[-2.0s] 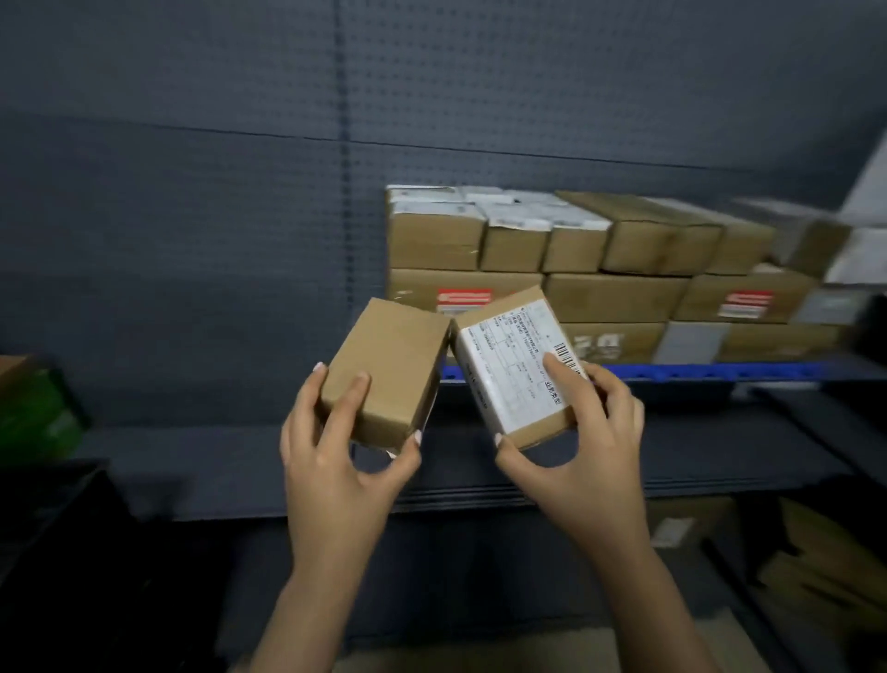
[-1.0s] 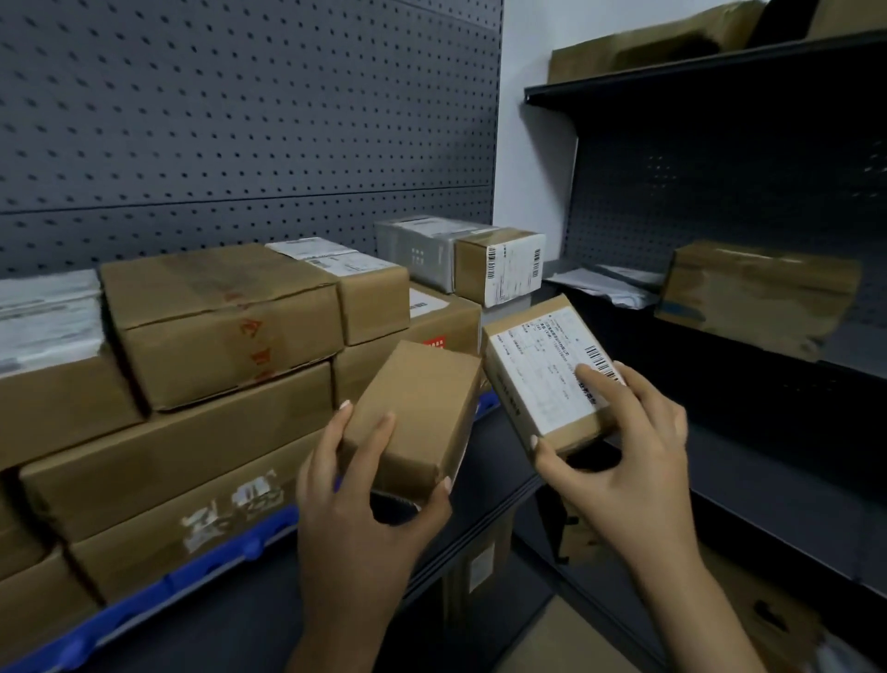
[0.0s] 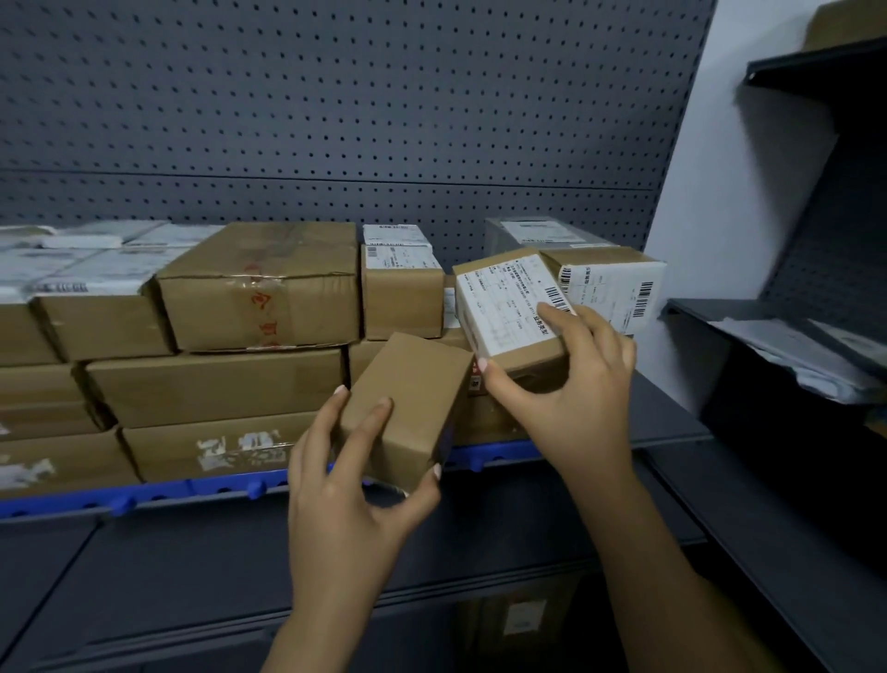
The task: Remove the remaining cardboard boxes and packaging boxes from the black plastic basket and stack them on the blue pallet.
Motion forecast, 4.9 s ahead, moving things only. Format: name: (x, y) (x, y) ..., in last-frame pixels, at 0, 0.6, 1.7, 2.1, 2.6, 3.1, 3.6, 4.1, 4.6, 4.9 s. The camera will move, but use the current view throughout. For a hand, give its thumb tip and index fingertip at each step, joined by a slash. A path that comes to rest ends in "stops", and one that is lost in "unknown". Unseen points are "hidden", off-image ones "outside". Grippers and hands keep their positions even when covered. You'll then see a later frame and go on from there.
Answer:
small cardboard box with white shipping label: (513, 316) (505, 298) (473, 286) (478, 285) (483, 258) stops
small brown cardboard box with barcode label on one face: (405, 409) (407, 402) (413, 401) (420, 407) (437, 391) (464, 390) (491, 386) (499, 373) (526, 379) (528, 368)
left hand: (432, 481)/(394, 406) (438, 458)/(391, 390) (451, 452)/(399, 388) (457, 453)/(403, 387) (474, 447)/(418, 377) (495, 458)/(446, 376) (484, 434)/(416, 348) (444, 387)/(439, 329) (519, 428)/(468, 334) (540, 470)/(500, 345)
right hand: (488, 365)/(540, 308) (470, 329)/(516, 283) (506, 302)/(472, 247) (486, 313)/(477, 283) (488, 373)/(471, 312) (503, 428)/(495, 339) (510, 446)/(535, 335) (510, 435)/(522, 353) (577, 379)/(589, 312) (558, 387)/(585, 311)

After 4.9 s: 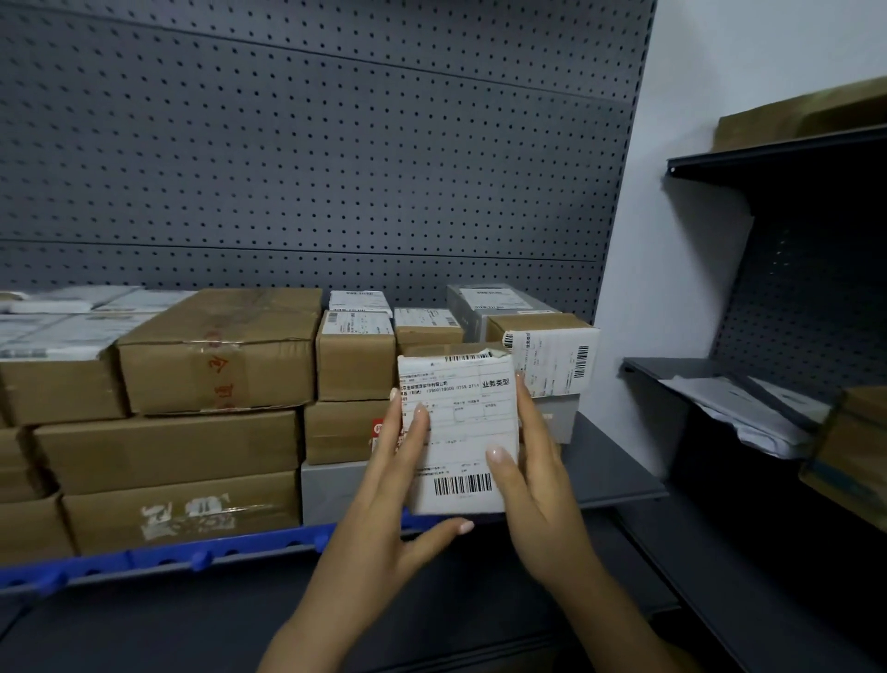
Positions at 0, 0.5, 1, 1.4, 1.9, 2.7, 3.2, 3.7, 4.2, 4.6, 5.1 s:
small brown cardboard box with barcode label on one face: (457, 429) (459, 391) (452, 379) (447, 373) (441, 355) (429, 348) (427, 345) (440, 326) stops
cardboard box with large white label on its side: (545, 354) (545, 354) (545, 354) (545, 354) (545, 354) (545, 354) (545, 354) (545, 354) (540, 355) (528, 357) (525, 357)
left hand: (471, 529)/(427, 408) (450, 463)/(438, 382) (449, 423)/(436, 357) (437, 395)/(424, 350) (419, 380)/(385, 322) (406, 384)/(385, 329) (406, 384)/(388, 331) (452, 378)/(438, 326) (489, 366)/(463, 319) (493, 363)/(463, 319) (512, 360)/(480, 313)
right hand: (487, 446)/(511, 375) (476, 447)/(510, 369) (472, 395)/(492, 348) (459, 398)/(490, 338) (455, 374)/(456, 328) (428, 384)/(443, 324) (427, 384)/(439, 312) (489, 381)/(493, 310) (534, 398)/(515, 312) (519, 396)/(500, 321) (511, 399)/(504, 317)

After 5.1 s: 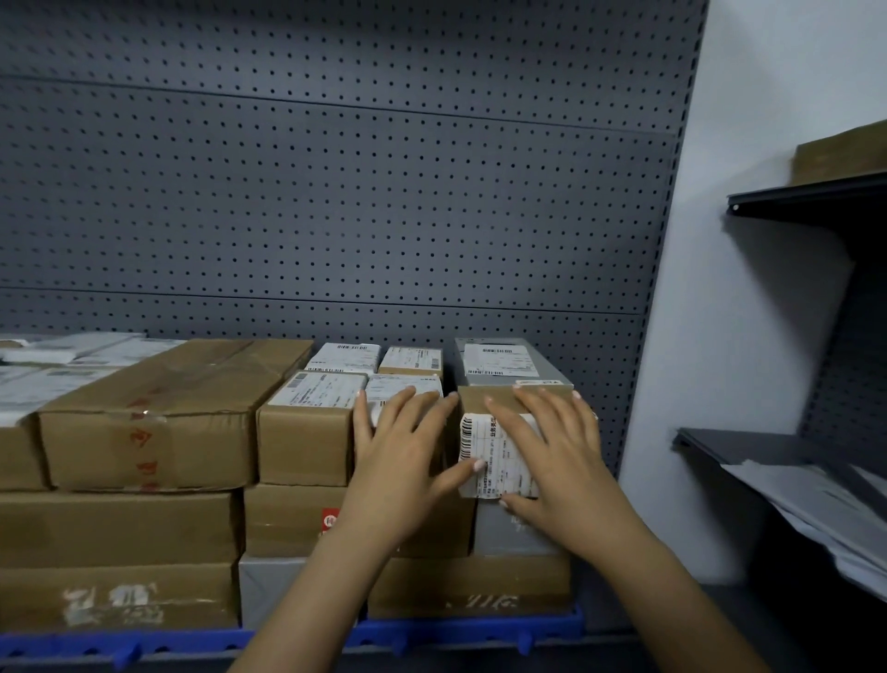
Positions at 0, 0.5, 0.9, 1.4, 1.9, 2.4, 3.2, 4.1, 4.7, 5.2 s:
left hand: (485, 456)/(458, 387) (472, 454)/(456, 397) (484, 457)/(460, 390) (505, 466)/(485, 393) (520, 461)/(495, 381) (526, 467)/(524, 356) (523, 476)/(522, 365) (523, 469)/(519, 367) (501, 482)/(503, 384) (429, 527)/(406, 428)
right hand: (496, 498)/(485, 395) (477, 493)/(467, 391) (492, 489)/(482, 383) (519, 481)/(507, 382) (535, 480)/(523, 377) (569, 463)/(545, 346) (551, 464)/(526, 372) (543, 471)/(522, 370) (536, 470)/(526, 378) (488, 496)/(469, 430)

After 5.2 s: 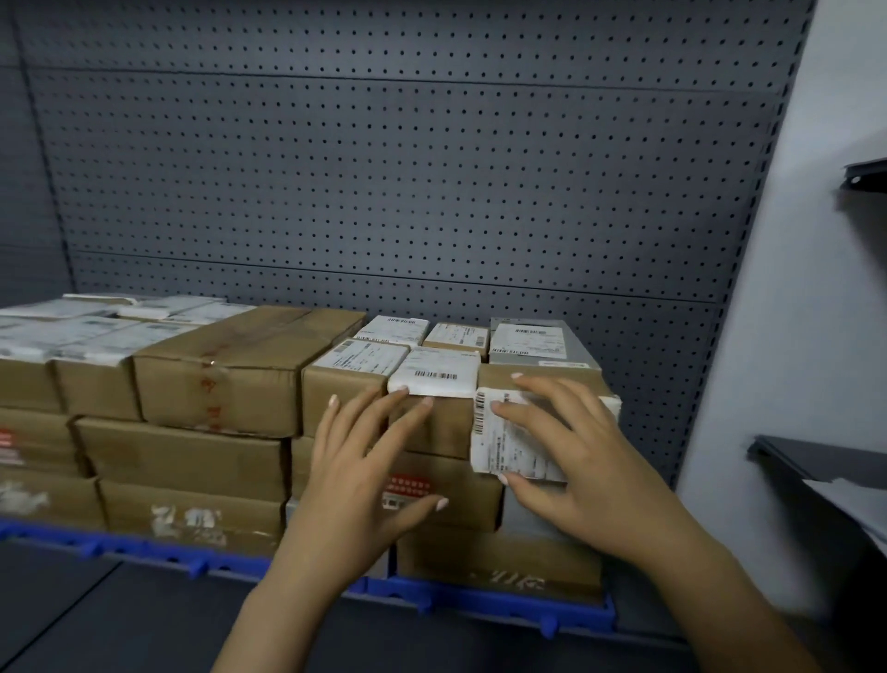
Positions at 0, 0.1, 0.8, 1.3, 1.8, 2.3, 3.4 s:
left hand: (447, 496)/(431, 398) (416, 503)/(400, 406) (87, 534)/(115, 446) (6, 574)/(36, 482) outside outside outside
right hand: (507, 474)/(495, 406) (483, 481)/(471, 415) (164, 525)/(184, 459) (89, 548)/(107, 479) (25, 555)/(42, 486) outside (9, 537)/(43, 480)

